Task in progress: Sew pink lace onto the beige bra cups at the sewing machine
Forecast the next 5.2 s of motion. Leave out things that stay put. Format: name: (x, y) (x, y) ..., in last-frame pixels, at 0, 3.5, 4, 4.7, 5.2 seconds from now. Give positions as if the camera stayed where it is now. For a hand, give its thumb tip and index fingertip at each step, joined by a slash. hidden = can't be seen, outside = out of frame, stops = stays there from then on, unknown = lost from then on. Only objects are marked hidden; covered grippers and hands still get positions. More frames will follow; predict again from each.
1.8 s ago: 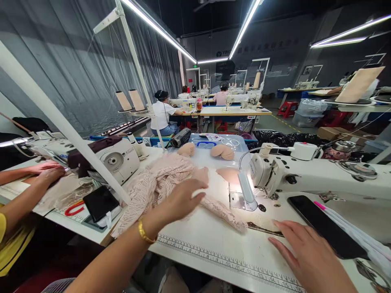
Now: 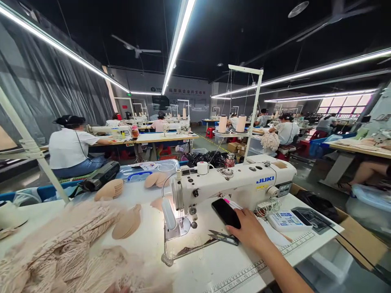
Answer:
right hand: (231, 225)/(233, 213) (240, 239)/(237, 224) (235, 243)/(227, 233) outside/(182, 289) (177, 262)/(178, 281)

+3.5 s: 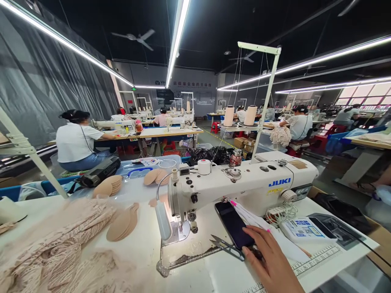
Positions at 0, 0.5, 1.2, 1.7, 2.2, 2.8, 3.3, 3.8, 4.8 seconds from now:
pink lace piece: hidden hidden outside outside outside outside outside outside (159, 245)
beige bra cup: (156, 202) (156, 202) (156, 202) (156, 202) (166, 212) (136, 216) outside outside (173, 255)
right hand: (246, 248)/(243, 230) (240, 254)/(231, 241) outside (169, 282)/outside (166, 268)/(174, 286) (169, 262)/(173, 279) (174, 284)/(175, 280) outside (195, 252)/(182, 257)

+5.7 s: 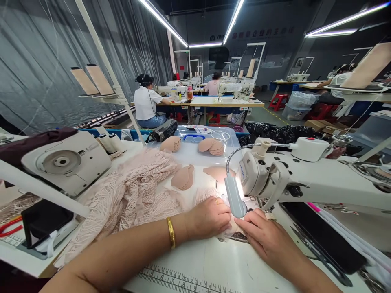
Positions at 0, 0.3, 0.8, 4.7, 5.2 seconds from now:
pink lace piece: (211, 199) (220, 200) (220, 200) outside (240, 263)
beige bra cup: (230, 221) (232, 222) (232, 221) outside (238, 246)
left hand: (230, 223)/(222, 223) (232, 215)/(223, 214) (233, 211)/(229, 214) (220, 260)/(224, 250) (220, 256)/(213, 264)
right hand: (250, 227)/(235, 221) (249, 221)/(244, 227) (251, 224)/(238, 222) unknown

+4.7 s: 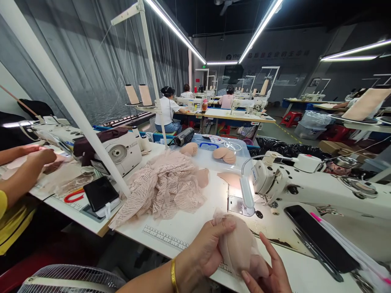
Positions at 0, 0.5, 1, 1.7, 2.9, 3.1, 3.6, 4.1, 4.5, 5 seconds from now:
pink lace piece: (246, 252) (248, 245) (261, 241) (261, 244) (252, 232) (252, 226) (252, 223) (237, 201) stops
beige bra cup: (237, 243) (248, 229) (255, 224) (255, 226) (247, 218) (247, 216) (245, 213) (239, 209) (242, 213) (243, 214)
left hand: (238, 225)/(238, 226) (233, 235)/(228, 238) (240, 231)/(241, 239) (241, 234)/(242, 241) (227, 211)/(230, 213) (228, 207)/(229, 209) (228, 208)/(230, 211) (231, 215)/(228, 209) (237, 207)/(230, 210) (243, 214)/(234, 213)

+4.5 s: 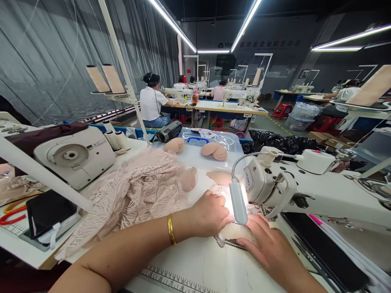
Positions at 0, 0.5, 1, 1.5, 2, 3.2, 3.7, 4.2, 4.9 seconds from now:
pink lace piece: (227, 205) (228, 209) (229, 214) (234, 222) (242, 226) (236, 221) (233, 220) (236, 222) (236, 222)
beige bra cup: (233, 225) (234, 226) (233, 222) (238, 227) (246, 232) (238, 229) (236, 228) (240, 230) (240, 230)
left hand: (228, 216)/(220, 220) (235, 227)/(224, 224) (220, 257)/(223, 230) (232, 228)/(222, 225) (224, 234)/(228, 234) (217, 214)/(223, 223) (216, 215)/(218, 221) stops
right hand: (242, 234)/(240, 223) (239, 228)/(238, 226) (256, 226)/(250, 222) (238, 241)/(239, 222) (266, 232)/(256, 231) (248, 228)/(240, 214) (248, 229)/(239, 214) (254, 223)/(252, 213) (257, 225)/(254, 221)

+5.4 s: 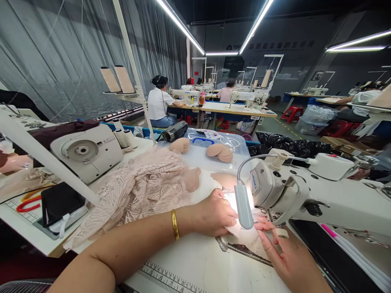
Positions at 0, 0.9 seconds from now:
pink lace piece: (238, 220) (233, 211)
beige bra cup: (242, 229) (236, 218)
left hand: (226, 223)/(224, 223) (233, 237)/(225, 236)
right hand: (261, 234)/(258, 230) (252, 241)/(245, 242)

